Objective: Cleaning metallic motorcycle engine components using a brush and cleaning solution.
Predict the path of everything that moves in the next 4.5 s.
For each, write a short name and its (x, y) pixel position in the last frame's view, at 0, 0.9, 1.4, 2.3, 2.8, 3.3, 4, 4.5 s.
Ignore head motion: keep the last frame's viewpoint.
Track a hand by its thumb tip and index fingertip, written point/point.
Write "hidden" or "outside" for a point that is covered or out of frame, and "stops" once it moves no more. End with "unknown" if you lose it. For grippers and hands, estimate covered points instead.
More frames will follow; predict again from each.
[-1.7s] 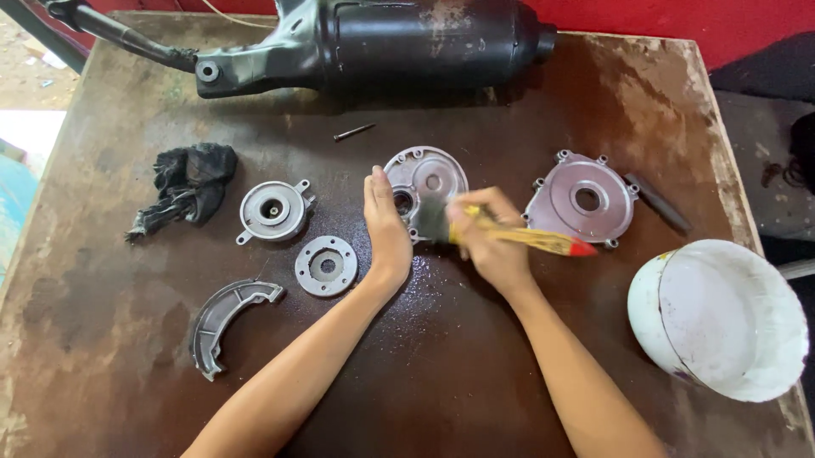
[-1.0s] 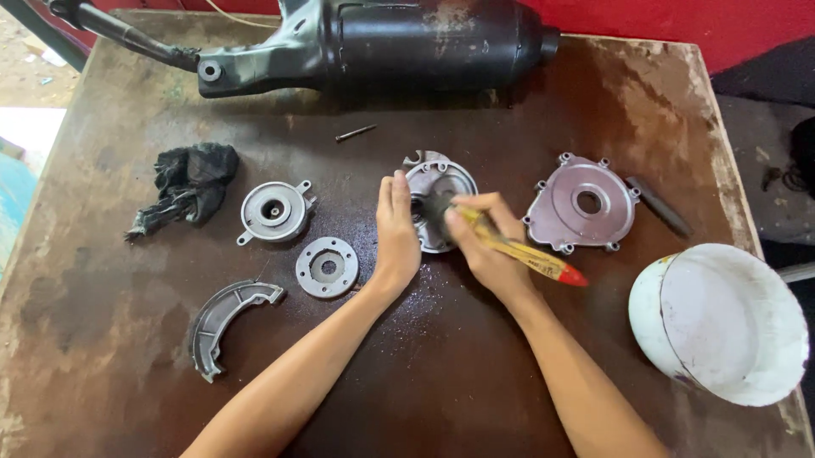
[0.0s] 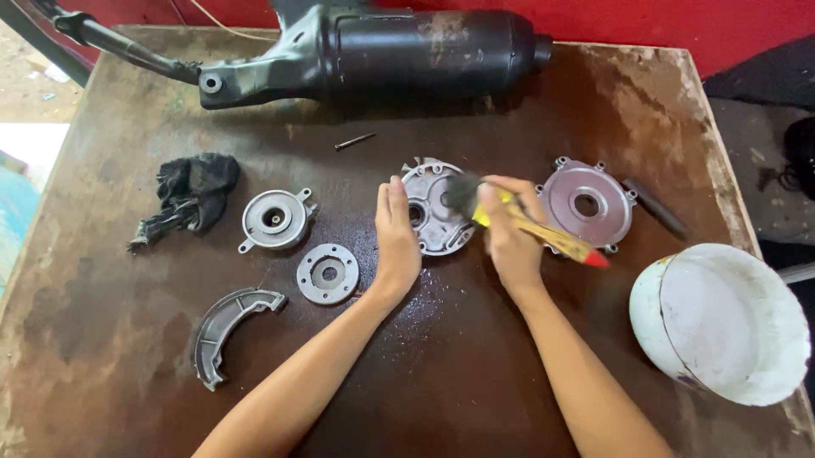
yellow paintbrush with red tip: (525, 226) (513, 236) (516, 231) (507, 237) (510, 239) (521, 245) (525, 233) (512, 237)
round silver gear cover: (437, 209) (438, 211) (444, 212) (430, 207) (424, 197) (440, 199) (424, 205) (450, 213)
left hand: (391, 181)/(409, 200) (402, 182)/(418, 195) (411, 185)/(428, 190) (388, 182)/(404, 199) (379, 183)/(400, 191) (400, 182)/(409, 152) (387, 189)/(431, 150) (411, 190)/(457, 168)
right hand: (485, 192)/(484, 187) (471, 202)/(473, 190) (478, 192)/(480, 174) (459, 218)/(454, 211) (462, 219)/(456, 214) (473, 207)/(467, 202) (473, 202)/(471, 192) (444, 239)/(440, 231)

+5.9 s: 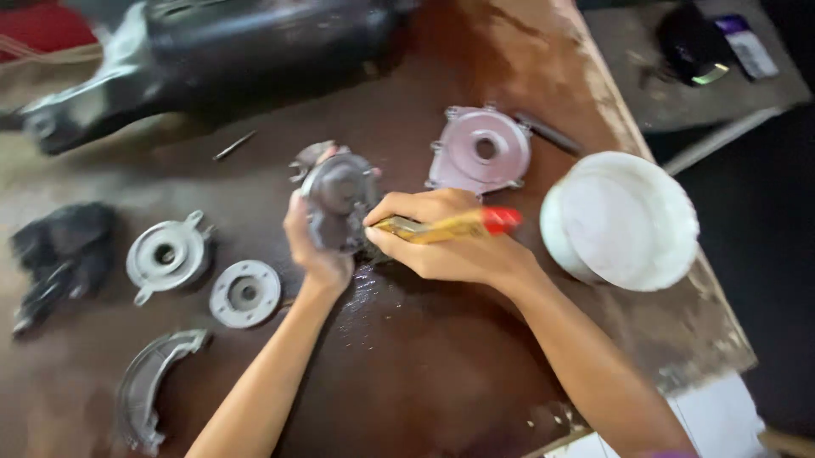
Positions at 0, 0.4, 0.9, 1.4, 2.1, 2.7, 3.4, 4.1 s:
yellow paintbrush with red tip: (436, 230) (658, 189) (600, 193) (417, 179) (406, 231) (410, 217) (433, 197) (430, 202)
round silver gear cover: (339, 201) (344, 206) (351, 208) (344, 207) (335, 198) (328, 203) (327, 197) (306, 198)
left hand: (293, 197)/(331, 153) (297, 199)/(339, 155) (300, 201)/(339, 160) (300, 192)/(336, 161) (286, 189)/(327, 150) (281, 192)/(311, 150) (274, 190)/(307, 148) (243, 192)/(289, 143)
right hand: (374, 237)/(374, 227) (605, 188)/(610, 189) (504, 167)/(505, 159) (347, 158)/(347, 148) (339, 231)/(334, 217) (357, 196)/(356, 180) (379, 174)/(377, 173) (377, 185)/(373, 183)

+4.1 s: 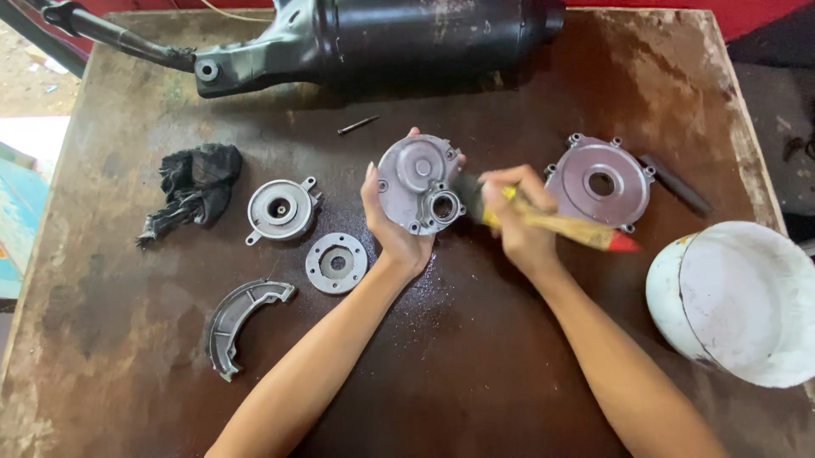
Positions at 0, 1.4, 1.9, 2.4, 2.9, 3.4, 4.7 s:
yellow paintbrush with red tip: (539, 220) (526, 251) (517, 244) (516, 235) (521, 227) (529, 221) (522, 231)
round silver gear cover: (420, 184) (448, 195) (446, 192) (451, 197) stops
left hand: (369, 165)/(419, 130) (417, 182)/(450, 143) (416, 174)/(446, 140) (428, 179)/(455, 145) (430, 176)/(460, 145) (427, 172)/(458, 141) (418, 172)/(457, 144)
right hand: (489, 190)/(485, 187) (473, 210)/(477, 200) (461, 205)/(468, 193) (473, 194)/(476, 172) (484, 183)/(484, 161) (487, 177)/(510, 153) (482, 188)/(490, 177)

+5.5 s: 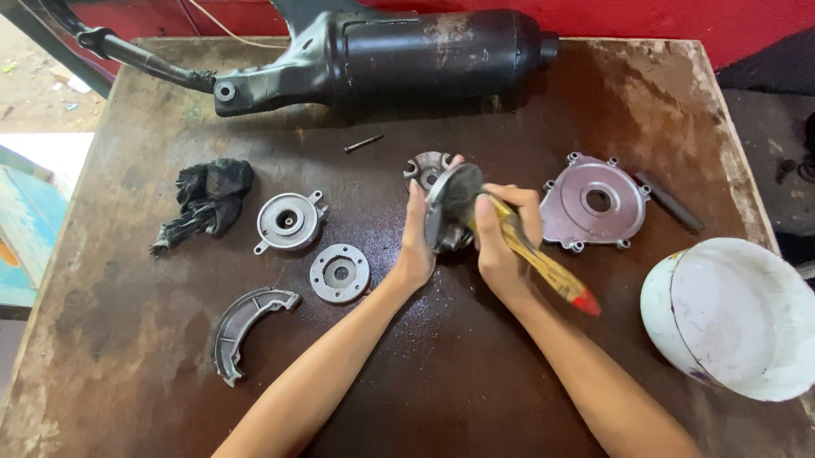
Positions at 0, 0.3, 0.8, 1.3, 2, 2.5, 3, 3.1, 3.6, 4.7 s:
yellow paintbrush with red tip: (520, 247) (516, 248) (514, 250) (516, 253) (511, 262) (513, 261) (519, 243) (496, 257) (506, 247) (508, 246)
left hand: (410, 183)/(460, 160) (402, 182)/(457, 160) (398, 191)/(449, 159) (413, 185)/(446, 155) (423, 192)/(453, 160) (422, 190)/(453, 161) (420, 186)/(454, 159) (407, 181)/(446, 152) (418, 187)/(453, 160) (404, 190)/(434, 156)
right hand: (481, 202)/(488, 196) (477, 202)/(484, 193) (472, 206)/(478, 199) (466, 213)/(471, 210) (456, 229)/(462, 219) (469, 217)/(479, 209) (473, 203)/(483, 194) (439, 231)/(445, 222) (467, 203)/(477, 196) (454, 222)/(457, 222)

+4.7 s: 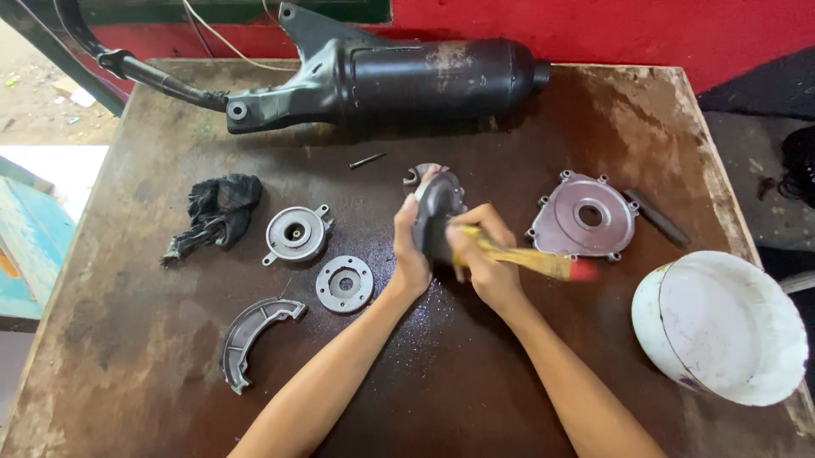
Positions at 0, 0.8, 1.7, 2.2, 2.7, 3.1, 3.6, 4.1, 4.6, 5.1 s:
yellow paintbrush with red tip: (506, 254) (502, 252) (502, 250) (497, 254) (500, 251) (519, 241) (511, 244) (507, 252) (514, 245) (514, 254)
right hand: (454, 231)/(456, 231) (448, 226)/(449, 228) (456, 221)/(454, 223) (443, 231)/(442, 235) (448, 230)/(446, 228) (488, 199)/(486, 198) (468, 211)/(466, 213) (460, 227)/(460, 229) (466, 222)/(465, 221) (472, 218)/(474, 214)

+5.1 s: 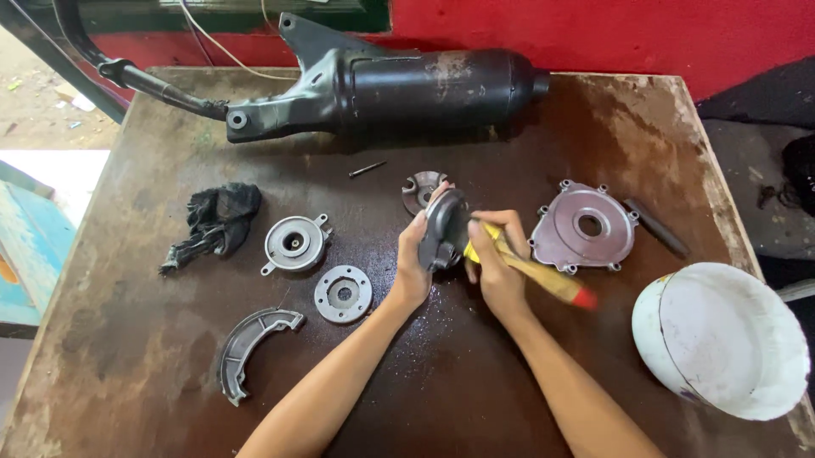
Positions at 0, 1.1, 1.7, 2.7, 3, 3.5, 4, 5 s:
yellow paintbrush with red tip: (516, 262) (509, 259) (523, 237) (509, 220) (603, 260) outside (773, 339) (498, 258)
round silver gear cover: (444, 230) (440, 228) (426, 220) (375, 191) (359, 198) stops
large crankcase cover with center hole: (585, 228) (585, 228) (585, 228) (585, 228) (585, 228) (592, 224) (575, 199) (462, 205)
left hand: (418, 221)/(444, 187) (417, 214)/(441, 183) (388, 200)/(422, 185) (411, 194)/(370, 141) (458, 195)/(443, 144) (600, 274)/(610, 224) (576, 211)/(578, 154) (410, 201)/(461, 200)
right hand: (473, 227)/(475, 222) (467, 230)/(465, 224) (488, 202)/(484, 199) (458, 192)/(457, 193) (532, 222)/(536, 218) (749, 313)/(759, 315) (715, 320)/(728, 321) (452, 232)/(451, 225)

